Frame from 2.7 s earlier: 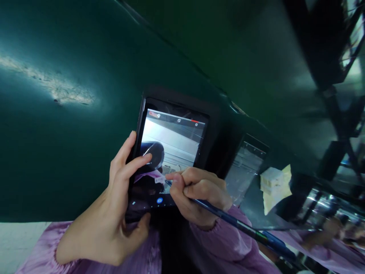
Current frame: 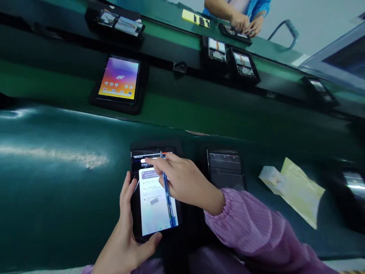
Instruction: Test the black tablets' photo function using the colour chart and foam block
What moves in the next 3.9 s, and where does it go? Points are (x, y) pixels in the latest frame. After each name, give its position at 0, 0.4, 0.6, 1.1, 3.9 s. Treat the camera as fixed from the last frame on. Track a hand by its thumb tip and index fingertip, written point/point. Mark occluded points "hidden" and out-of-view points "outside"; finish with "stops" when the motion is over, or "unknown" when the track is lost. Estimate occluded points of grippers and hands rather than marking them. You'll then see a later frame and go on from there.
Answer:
blue pen: (167, 190) (167, 190) (167, 191) (205, 193) (266, 195)
left hand: (158, 222)/(135, 179) (156, 224)/(133, 179) (157, 223)/(133, 179) (137, 218)/(120, 186) unknown
right hand: (166, 173)/(155, 173) (161, 173)/(152, 169) (163, 173)/(154, 171) (197, 175)/(196, 176) (287, 173)/(279, 164)

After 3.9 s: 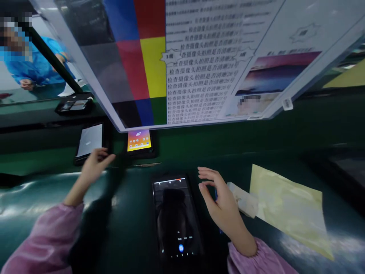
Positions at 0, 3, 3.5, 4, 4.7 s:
black tablet: (176, 219) (175, 230) (166, 232) (109, 259) hidden
right hand: (203, 183)/(198, 175) (189, 226)/(187, 203) (188, 218)/(181, 201) unknown

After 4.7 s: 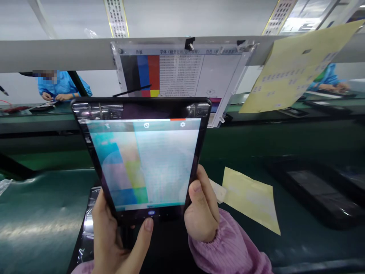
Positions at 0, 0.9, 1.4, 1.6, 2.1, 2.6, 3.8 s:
left hand: (152, 209)/(113, 172) (147, 215)/(120, 180) (145, 214)/(123, 183) (145, 214)/(124, 182) (152, 213)/(128, 179) (152, 212)/(129, 180) (151, 219)/(120, 185)
right hand: (193, 177)/(175, 158) (197, 179)/(181, 160) (198, 179)/(176, 159) (195, 178)/(174, 160) (189, 191)/(178, 159) (181, 196)/(175, 158) (166, 198)/(176, 159)

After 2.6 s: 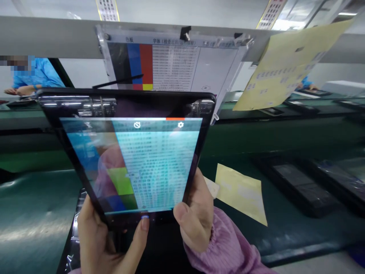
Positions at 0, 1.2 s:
left hand: (146, 214)/(120, 181) (144, 222)/(110, 187)
right hand: (176, 199)/(169, 158) (160, 200)/(171, 160)

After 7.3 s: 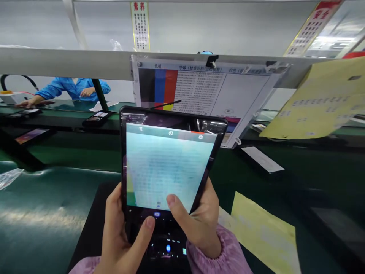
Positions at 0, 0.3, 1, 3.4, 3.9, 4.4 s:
black tablet: (168, 166) (168, 167) (167, 167) hidden (103, 218) (103, 218)
white foam block: (225, 219) (225, 219) (225, 219) (225, 219) (222, 227) (193, 185)
right hand: (171, 190)/(177, 161) (171, 190)/(177, 163) (168, 190)/(176, 163) (203, 217)/(196, 204) (213, 226)/(218, 211) (190, 187)/(194, 169)

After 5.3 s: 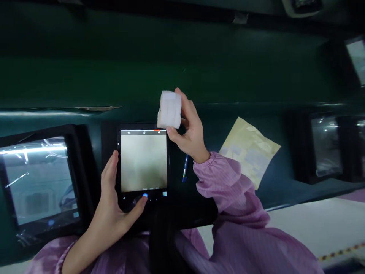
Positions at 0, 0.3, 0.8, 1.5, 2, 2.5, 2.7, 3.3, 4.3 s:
white foam block: (169, 110) (169, 109) (169, 108) (170, 109) (179, 104) (163, 116) (162, 116) (162, 115) (203, 112)
right hand: (163, 124)/(171, 90) (166, 127)/(172, 87) (167, 128)/(172, 88) (168, 130)/(174, 88) (177, 124)/(194, 81) (163, 126)/(159, 114) (163, 126)/(158, 113) (162, 128)/(157, 113) (227, 74)/(188, 100)

